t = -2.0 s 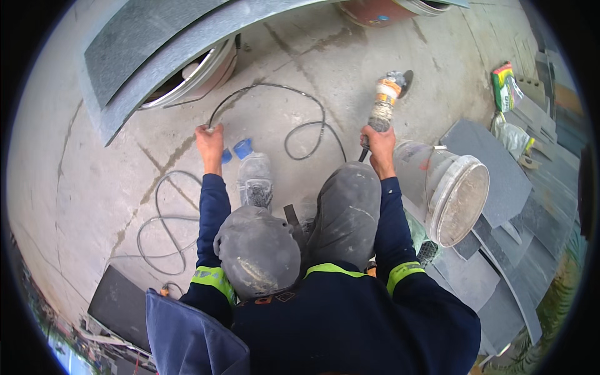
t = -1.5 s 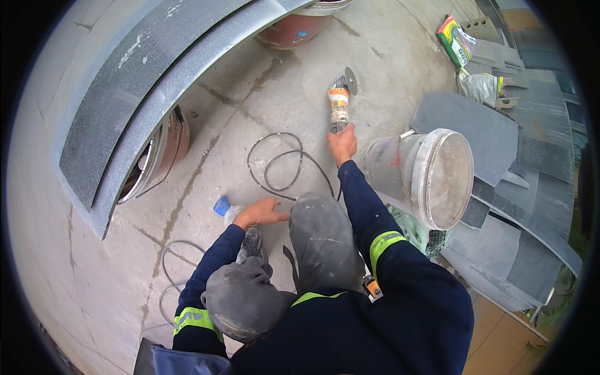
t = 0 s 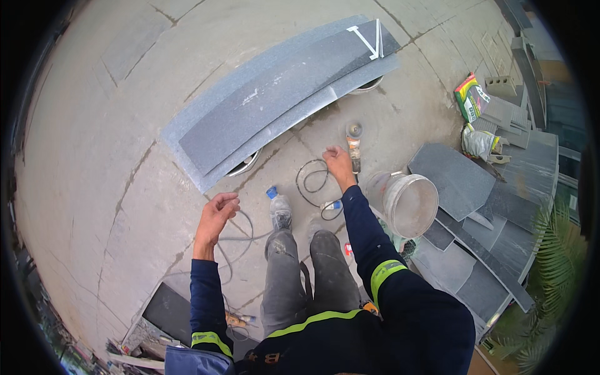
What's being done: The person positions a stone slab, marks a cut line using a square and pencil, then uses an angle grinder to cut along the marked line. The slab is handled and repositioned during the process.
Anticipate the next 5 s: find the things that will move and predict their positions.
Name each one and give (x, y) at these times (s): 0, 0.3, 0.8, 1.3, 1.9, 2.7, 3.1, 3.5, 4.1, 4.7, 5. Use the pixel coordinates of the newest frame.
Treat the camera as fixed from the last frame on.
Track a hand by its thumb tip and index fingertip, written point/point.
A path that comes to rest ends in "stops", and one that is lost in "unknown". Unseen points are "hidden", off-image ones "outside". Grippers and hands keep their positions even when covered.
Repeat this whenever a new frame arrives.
long dark granite slab: (277, 86) (277, 86) (291, 80) (294, 77) (262, 95) (220, 113) (212, 121) (193, 124) (67, 257) hidden hidden
left hand: (234, 203)/(235, 198) (200, 178)/(202, 179) (186, 139)/(184, 164) (187, 158)/(176, 171) (188, 178)/(184, 189) (167, 178)/(174, 195) (189, 191)/(206, 181) (164, 197)/(177, 181) (98, 314)/(96, 289) unknown
right hand: (324, 152)/(329, 146) (321, 130)/(319, 128) (356, 77)/(368, 87) (362, 65)/(372, 70) (359, 27)/(353, 21) (284, 50)/(283, 36) (241, 93)/(229, 81) (240, 70)/(259, 66) (97, 127)/(123, 93) unknown

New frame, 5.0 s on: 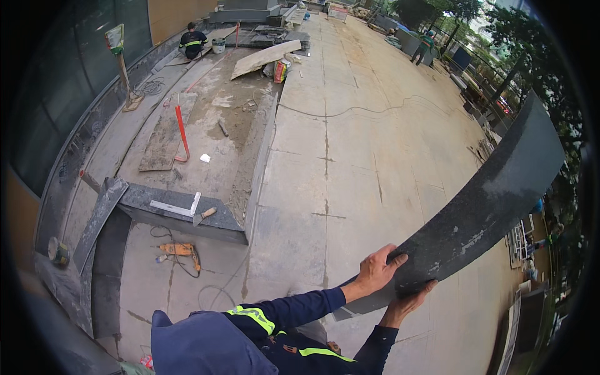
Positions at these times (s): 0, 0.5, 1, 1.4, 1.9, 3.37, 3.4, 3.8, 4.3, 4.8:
long dark granite slab: (473, 220) (343, 140) (282, 144) (257, 145) (251, 165) (244, 181) (244, 182) (243, 180) (245, 181) (244, 169)
left hand: (405, 256)/(395, 251) (345, 120)/(337, 123) (273, 127)/(269, 135) (246, 136)/(244, 144) (241, 146)/(239, 152) (250, 222)/(254, 229) (249, 225)/(253, 231) (244, 227)/(253, 229) (248, 225)/(254, 231) (239, 218)/(249, 238)
right hand: (438, 284)/(426, 268) (387, 133)/(375, 129) (304, 124)/(294, 136) (270, 130)/(263, 141) (259, 137)/(256, 148) (238, 153)/(238, 150) (237, 153)/(238, 150) (238, 154)/(240, 153) (240, 155)/(240, 151) (235, 200)/(227, 192)

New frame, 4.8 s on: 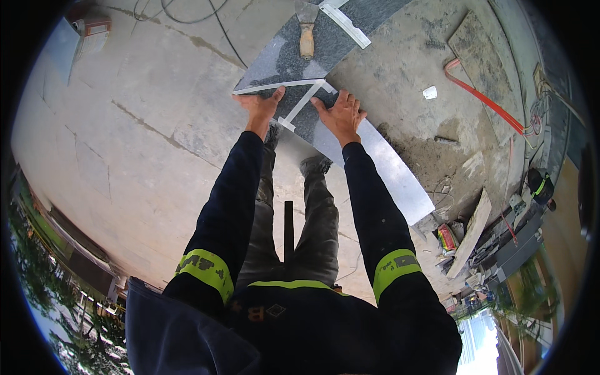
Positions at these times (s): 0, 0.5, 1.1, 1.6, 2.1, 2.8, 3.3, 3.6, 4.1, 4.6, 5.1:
long dark granite slab: (356, 150) (347, 144) (371, 159) (387, 173) (392, 176) (395, 183) (395, 183) (384, 170) (385, 153) (377, 128) (371, 116)
left hand: (282, 88)/(244, 86) (285, 86)/(239, 92) (282, 96)/(260, 65) (365, 155)/(377, 126) (363, 152)/(376, 123) (363, 150)/(378, 123) (365, 154)/(375, 128) (371, 150)/(381, 120) (401, 146)/(393, 121) (401, 151)/(390, 129) (400, 151)/(396, 139)
right hand: (310, 101)/(341, 93) (314, 98)/(343, 90) (350, 204)/(354, 201) (411, 209)/(412, 209) (410, 208)/(406, 206) (411, 216)/(409, 213) (423, 206)/(432, 210) (419, 215)/(421, 219) (426, 212)/(420, 213) (428, 209)/(429, 213) unknown

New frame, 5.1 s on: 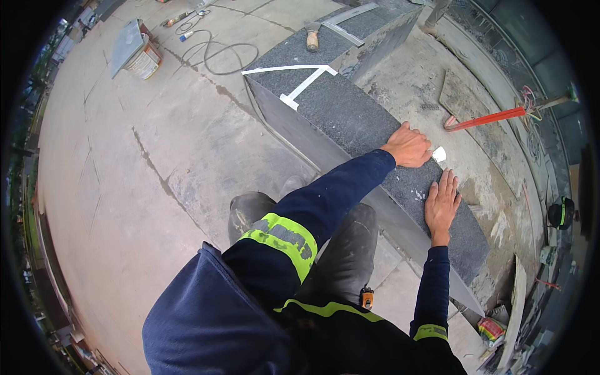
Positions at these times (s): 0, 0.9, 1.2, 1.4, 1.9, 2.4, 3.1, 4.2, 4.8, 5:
long dark granite slab: (384, 141) (342, 101) (345, 106) (357, 108) stops
long white masking tape strip: (284, 67) (284, 67) (286, 81) (288, 88) (286, 85) (359, 20) hidden hidden hidden hidden
shorter white masking tape strip: (306, 84) (306, 84) (306, 84) (306, 84) (306, 84) (306, 84) (306, 84) (311, 96) (299, 77) (249, 80)
left hand: (428, 156)/(419, 150) (295, 90)/(296, 75) (247, 83)/(243, 86) (249, 91)/(247, 100) (247, 89)/(244, 96) (425, 10)/(422, 17) (288, 127)/(263, 133) (311, 123)/(285, 127) stops

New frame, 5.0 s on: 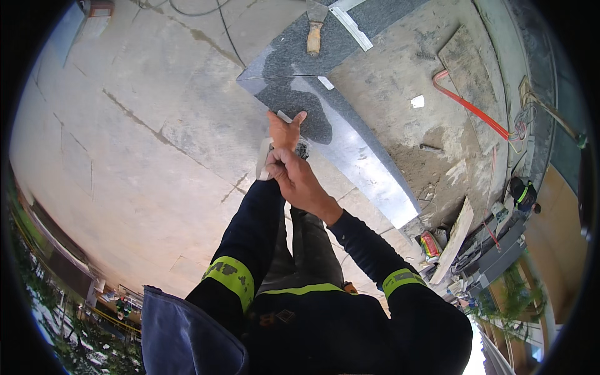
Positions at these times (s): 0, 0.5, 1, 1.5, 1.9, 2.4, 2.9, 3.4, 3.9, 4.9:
shorter white masking tape strip: (263, 159) (264, 143) (274, 139) (276, 136) (275, 137) (274, 141) (281, 133) (272, 135) (240, 117) (200, 123)
small white tape piece: (325, 82) (325, 82) (325, 82) (325, 82) (323, 79) (301, 128) (306, 132) hidden hidden hidden
left hand: (303, 115)/(278, 112) (290, 116)/(275, 111) (298, 116)/(285, 116) (300, 115)/(283, 113) (299, 114)/(287, 114) (292, 117)/(283, 119) (291, 113)/(283, 116) (289, 117)/(282, 123) (243, 102)/(249, 109) (298, 201)/(298, 174)
right hand: (270, 169)/(272, 165) (328, 98)/(334, 86) (330, 90)/(334, 87) (332, 92)/(335, 89) (327, 84)/(333, 85) (322, 133)/(321, 126) (309, 141)/(315, 134) (306, 139)/(316, 133) (304, 133)/(318, 129) (295, 160)/(274, 157)

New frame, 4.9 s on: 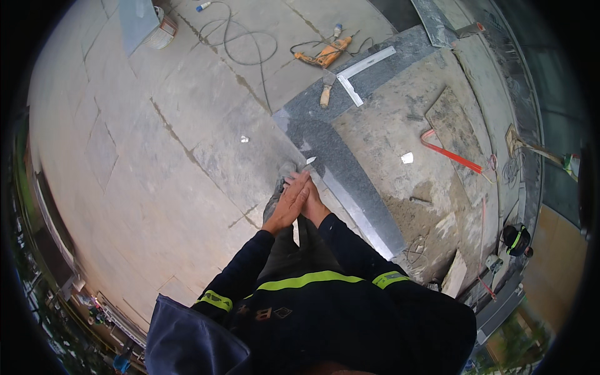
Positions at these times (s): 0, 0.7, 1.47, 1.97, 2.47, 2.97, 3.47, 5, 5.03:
left hand: (304, 194)/(306, 177) (295, 183)/(306, 165) (68, 112)/(54, 98) (138, 91)/(144, 82) (142, 95)/(147, 94) (133, 47)/(138, 49) outside unknown
right hand: (305, 169)/(290, 171) (338, 189)/(340, 186) (291, 114)/(294, 108) (354, 139)/(351, 142) (274, 49)/(275, 51) outside unknown

